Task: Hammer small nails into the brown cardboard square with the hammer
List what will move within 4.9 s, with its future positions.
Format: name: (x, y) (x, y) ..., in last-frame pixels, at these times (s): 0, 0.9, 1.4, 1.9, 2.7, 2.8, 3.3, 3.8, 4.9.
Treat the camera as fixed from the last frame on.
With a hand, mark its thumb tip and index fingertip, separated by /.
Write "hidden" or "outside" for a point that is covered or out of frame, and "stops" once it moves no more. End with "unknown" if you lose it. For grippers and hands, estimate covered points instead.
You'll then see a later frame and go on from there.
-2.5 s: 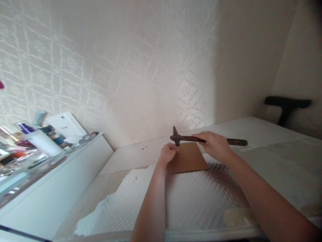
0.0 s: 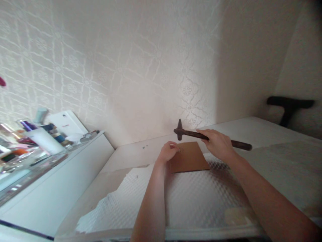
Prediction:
hammer with dark wooden handle: (202, 136) (190, 139) (184, 137) (180, 138) (199, 128) (199, 128) (187, 140) stops
brown cardboard square: (189, 157) (189, 157) (189, 157) (189, 157) (183, 146) (180, 144) (177, 143) stops
left hand: (177, 150)/(176, 145) (195, 140)/(199, 143) (187, 137)/(189, 138) (175, 135)/(180, 140) (186, 159)/(191, 149) (183, 156)/(188, 147) (179, 152)/(179, 148) (180, 152)/(178, 146) (181, 152)/(178, 146)
right hand: (204, 138)/(196, 132) (196, 146)/(187, 134) (194, 143)/(191, 133) (188, 147)/(186, 145) (201, 134)/(200, 137) (200, 136)/(199, 137) (190, 146)/(189, 145) (193, 147)/(192, 145) (193, 146)/(191, 147)

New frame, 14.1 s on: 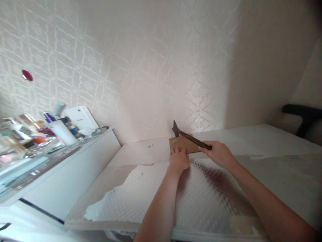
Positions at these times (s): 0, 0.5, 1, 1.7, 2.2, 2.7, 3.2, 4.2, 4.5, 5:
hammer with dark wooden handle: (197, 141) (204, 137) (206, 139) (209, 143) (211, 147) (211, 149) (211, 147) (217, 152) stops
brown cardboard square: (185, 145) (185, 145) (185, 145) (185, 145) (185, 145) (185, 145) (185, 145) (184, 147) (184, 151) (182, 152)
left hand: (187, 155)/(184, 147) (187, 155)/(184, 147) (188, 156)/(185, 148) (188, 156)/(184, 148) (188, 156)/(184, 148) (188, 156)/(184, 148) (188, 156)/(185, 148) (186, 154)/(184, 156) (174, 140)/(173, 140) (148, 147)/(146, 148)
right hand: (200, 147)/(197, 146) (208, 144)/(208, 140) (211, 145)/(211, 143) (210, 148)/(213, 152) (212, 150)/(215, 157) (213, 152)/(218, 153) (218, 153)/(210, 148) (192, 157)/(189, 155) (190, 156)/(189, 149) unknown

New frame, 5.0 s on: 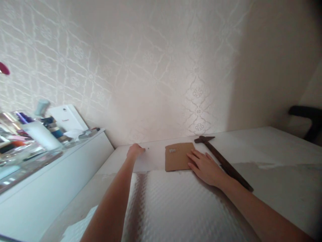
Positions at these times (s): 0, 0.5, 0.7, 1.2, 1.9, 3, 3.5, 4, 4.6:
brown cardboard square: (181, 157) (181, 157) (181, 157) (181, 157) (182, 163) stops
small metal nail: hidden hidden (145, 149) (151, 150) (162, 151) (168, 154) hidden hidden hidden
left hand: (144, 150)/(141, 151) (144, 152)/(144, 152) (144, 150)/(144, 151) (175, 148)/(175, 151) (161, 152)/(163, 152) (169, 154)/(172, 157) (171, 155)/(174, 159) (175, 163)/(176, 161) (170, 153)/(172, 152)

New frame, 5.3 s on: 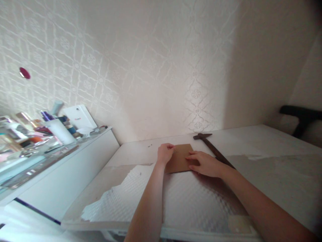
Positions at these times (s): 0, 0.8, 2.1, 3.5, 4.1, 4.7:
hammer with dark wooden handle: (216, 152) (216, 152) (214, 149) (196, 147) stops
right hand: (189, 167)/(185, 159) (189, 167)/(185, 159) (217, 151)/(213, 144) (205, 150)/(192, 145) stops

